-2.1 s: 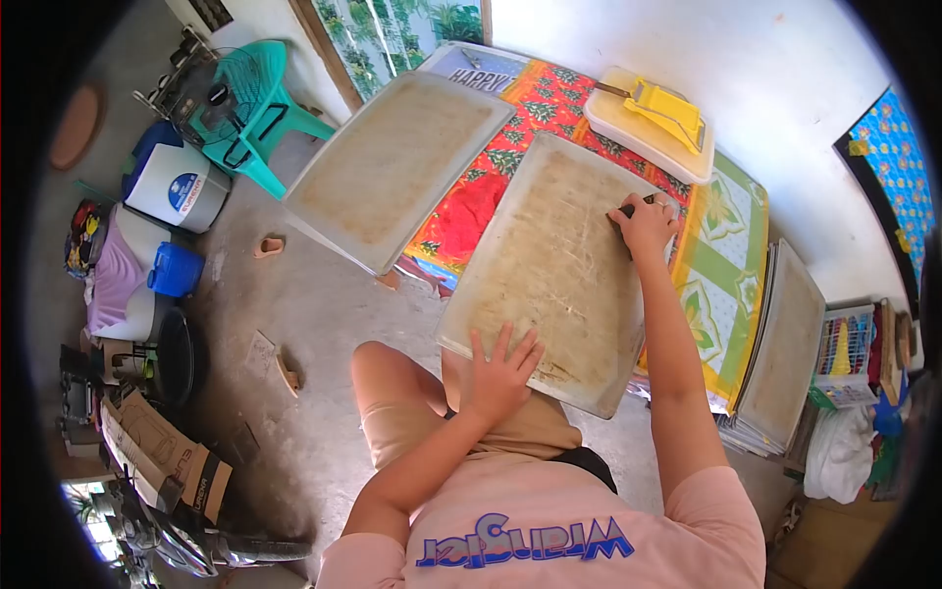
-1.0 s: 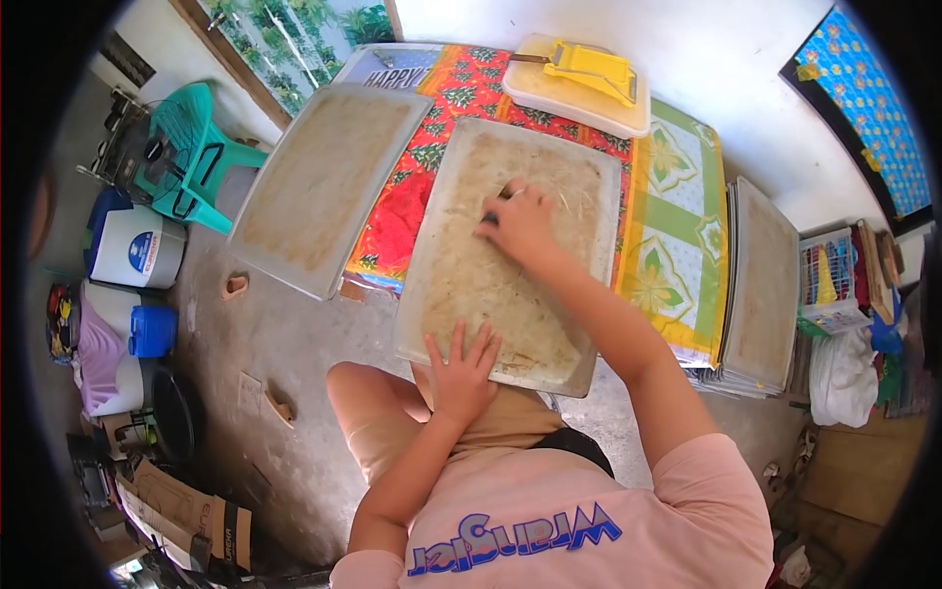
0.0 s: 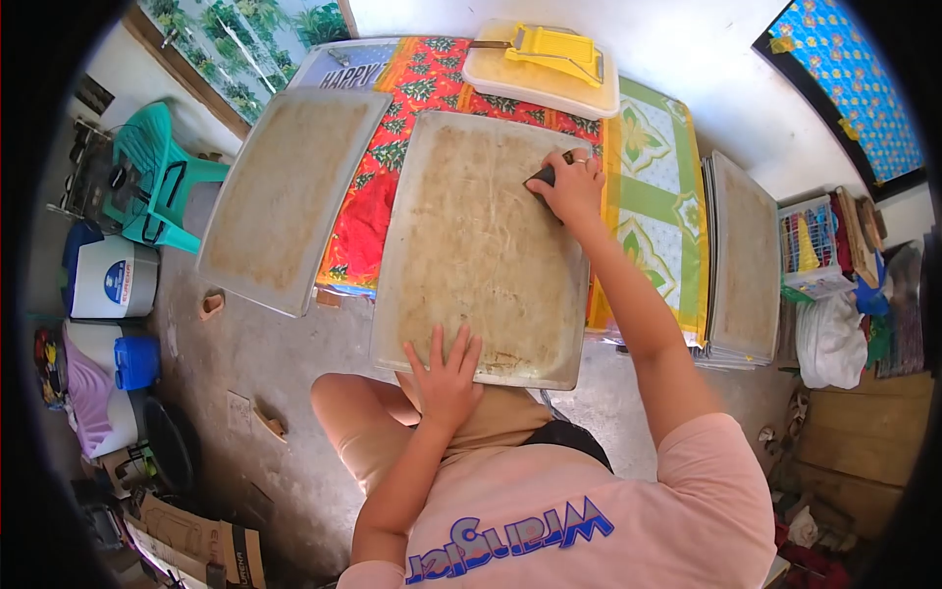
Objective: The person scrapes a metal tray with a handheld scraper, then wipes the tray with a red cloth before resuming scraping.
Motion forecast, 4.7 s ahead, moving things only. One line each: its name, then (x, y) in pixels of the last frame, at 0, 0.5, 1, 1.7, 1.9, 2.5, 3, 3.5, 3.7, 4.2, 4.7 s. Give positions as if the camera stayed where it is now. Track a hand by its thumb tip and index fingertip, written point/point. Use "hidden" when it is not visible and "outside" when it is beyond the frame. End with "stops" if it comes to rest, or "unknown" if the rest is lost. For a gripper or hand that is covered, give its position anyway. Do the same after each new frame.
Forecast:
dark flat scraper: (546, 174) (498, 213) (516, 205) (482, 197) (427, 251) (507, 240) (538, 204) (519, 245) (557, 185) (488, 116) (462, 119)
left hand: (467, 378)/(476, 340) (468, 376)/(477, 338) (470, 377)/(476, 337) (400, 373)/(359, 351) (392, 364)/(371, 348) stops
right hand: (531, 185)/(547, 166) (488, 234)/(497, 209) (501, 219)/(515, 197) (468, 211)/(484, 190) (421, 279)/(425, 250) (490, 257)/(504, 235) (525, 219)/(539, 198) (510, 257)/(521, 228) (541, 197)/(563, 177) (480, 132)/(498, 107) (453, 138)/(469, 109)

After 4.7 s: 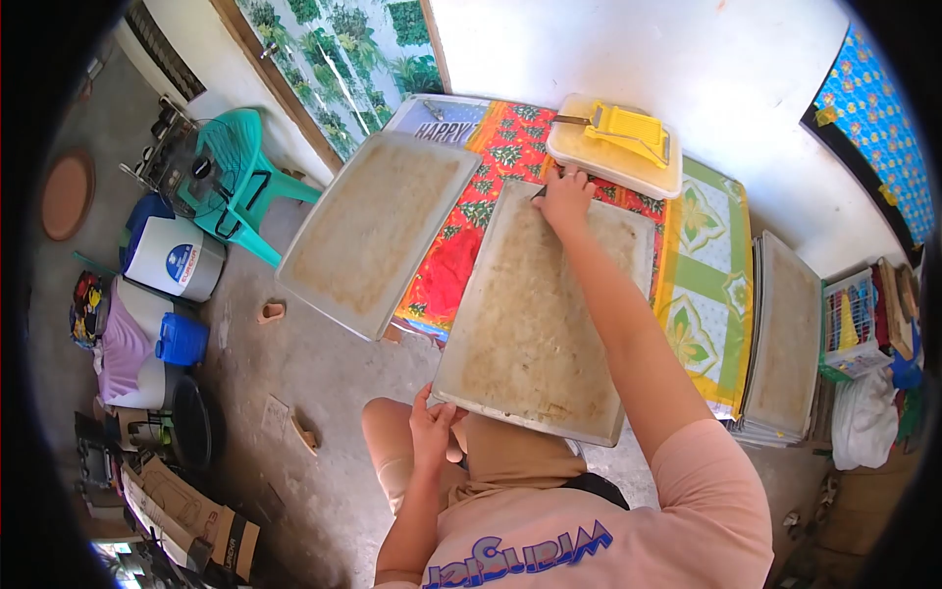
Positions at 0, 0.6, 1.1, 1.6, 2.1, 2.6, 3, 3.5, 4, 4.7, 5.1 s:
dark flat scraper: (543, 190) (519, 256) (593, 292) (627, 274) (597, 298) (606, 303) (573, 347) (594, 337) (594, 345) (552, 359) (602, 311)
right hand: (534, 206)/(550, 182) (506, 280)/(515, 256) (585, 305)/(599, 282) (614, 282)/(631, 266) (590, 309)/(605, 287) (590, 318)/(605, 296) (565, 362)/(575, 338) (581, 352)/(593, 329) (586, 359)/(596, 339) (543, 376)/(550, 355) (594, 320)/(611, 301)

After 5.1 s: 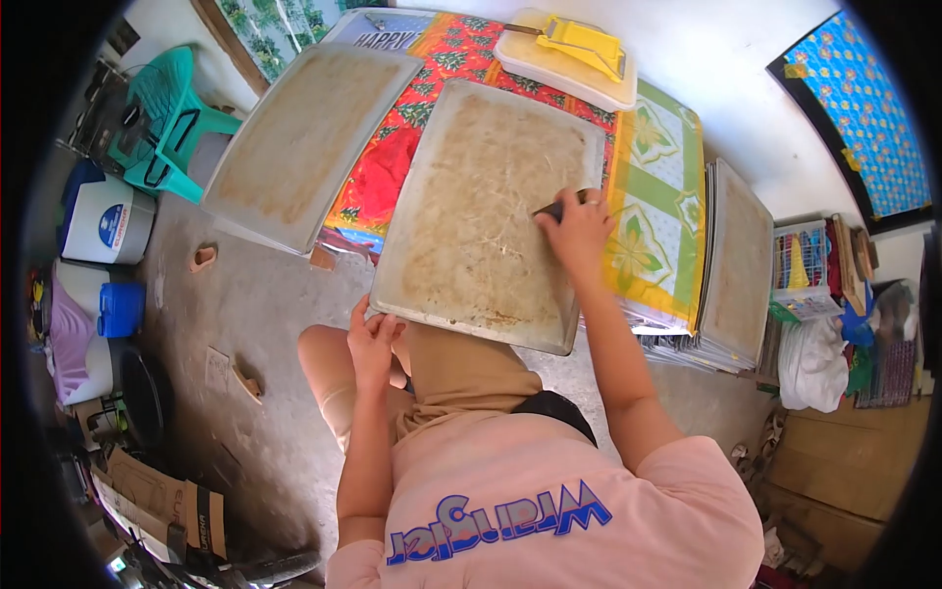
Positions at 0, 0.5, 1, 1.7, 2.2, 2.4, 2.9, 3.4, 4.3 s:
dark flat scraper: (552, 211) (576, 195) (594, 146) (538, 140) (501, 154) (447, 210) (434, 237) (442, 255) (381, 258)
left hand: (391, 316)/(371, 297) (392, 315)/(373, 297) (392, 316)/(371, 297) (391, 315)/(372, 297) (391, 316)/(374, 298) (392, 316)/(375, 298) (393, 315)/(375, 295) (393, 317)/(351, 291) (385, 270)/(373, 268)
right hand: (544, 220)/(562, 200) (564, 205)/(585, 188) (581, 156)/(600, 141) (527, 151)/(544, 132) (491, 167)/(507, 145) (439, 228)/(446, 198) (432, 255)/(430, 223) (443, 240)/(443, 221) (547, 196)/(569, 169)

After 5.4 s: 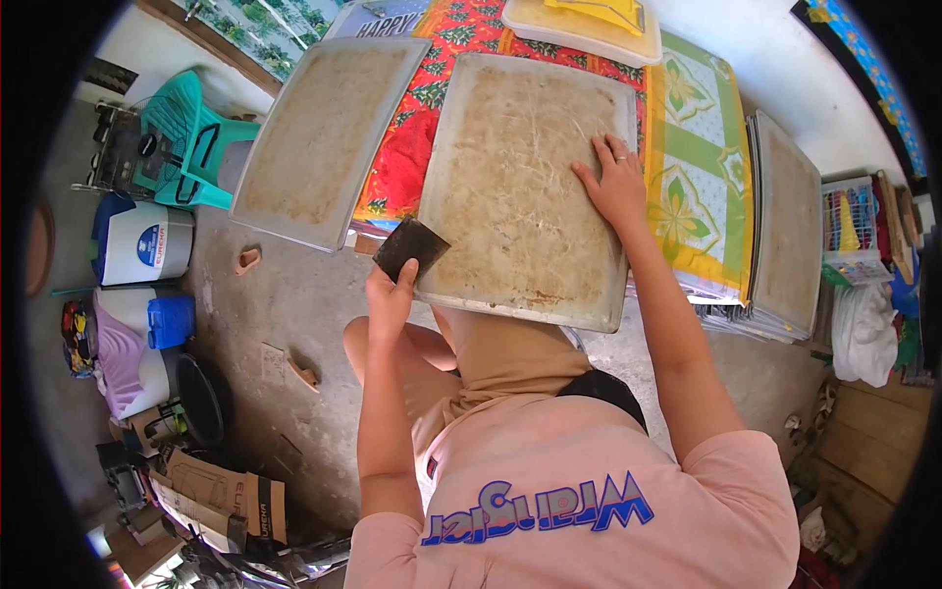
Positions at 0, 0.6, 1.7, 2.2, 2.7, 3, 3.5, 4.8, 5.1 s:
dark flat scraper: (411, 250) (409, 245) (408, 248) (418, 244) (413, 242) (418, 241) (421, 240) stops
left hand: (412, 261)/(409, 248) (412, 256)/(410, 247) (410, 261)/(412, 256) (418, 257)/(418, 252) (417, 256)/(418, 248) (420, 255)/(421, 246) (420, 252)/(421, 247) stops

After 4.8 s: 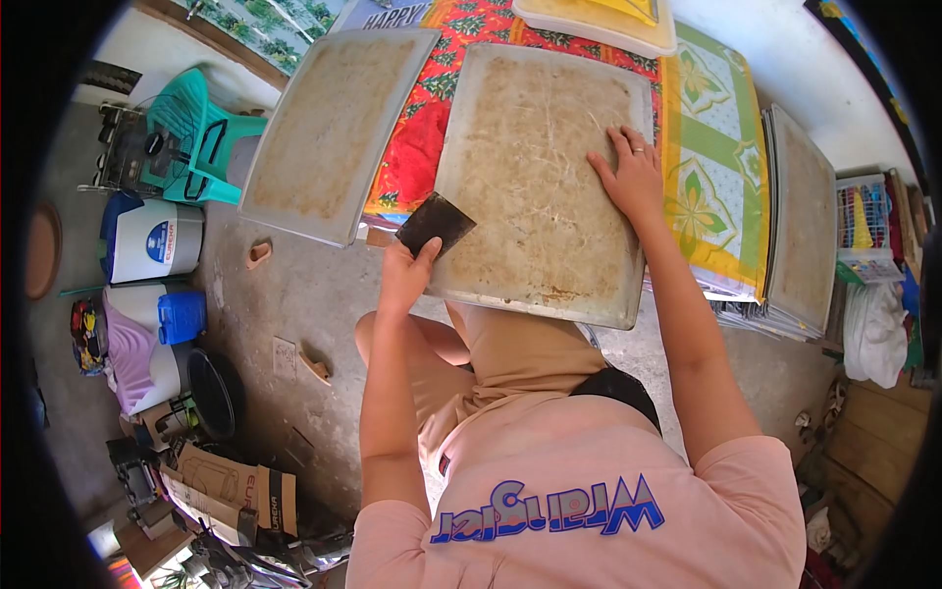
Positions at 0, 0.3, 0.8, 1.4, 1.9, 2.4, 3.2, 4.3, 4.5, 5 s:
dark flat scraper: (436, 225) (437, 228) (438, 227) (437, 224) (440, 242) (449, 259) (463, 256) (479, 162) stops
left hand: (438, 242)/(438, 233) (439, 241)/(439, 234) (439, 241)/(440, 235) (441, 239)/(441, 229) (442, 256)/(441, 250) (449, 273)/(450, 265) (457, 274)/(460, 263) (480, 177)/(474, 172) stops

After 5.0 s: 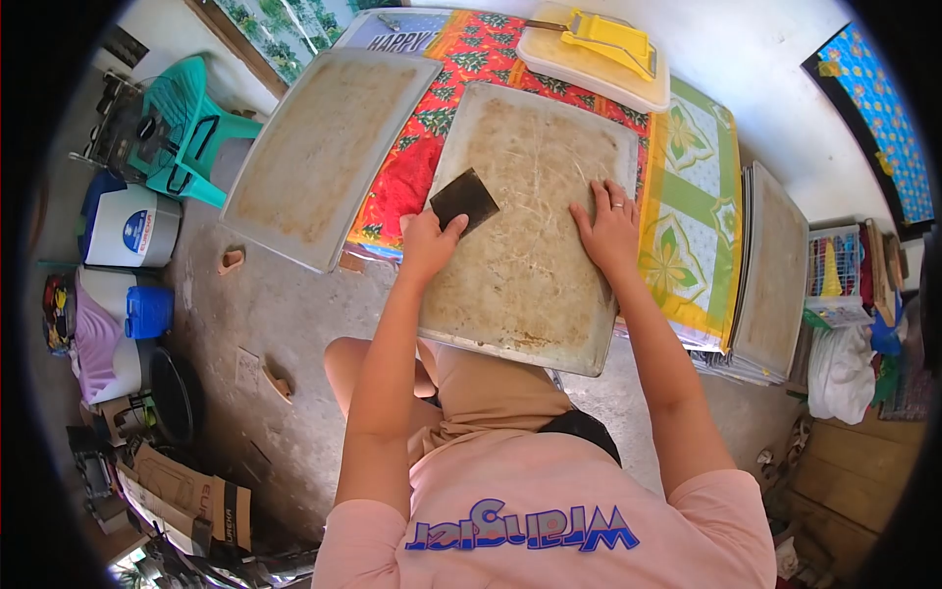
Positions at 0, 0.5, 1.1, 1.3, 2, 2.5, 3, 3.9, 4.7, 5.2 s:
left hand: (461, 222)/(451, 211) (463, 217)/(450, 216) (464, 217)/(452, 212) (463, 218)/(452, 212) (461, 230)/(454, 221) (463, 230)/(453, 223) (466, 228)/(446, 230) (466, 234)/(452, 227) (468, 235)/(446, 232) (469, 235)/(443, 235)

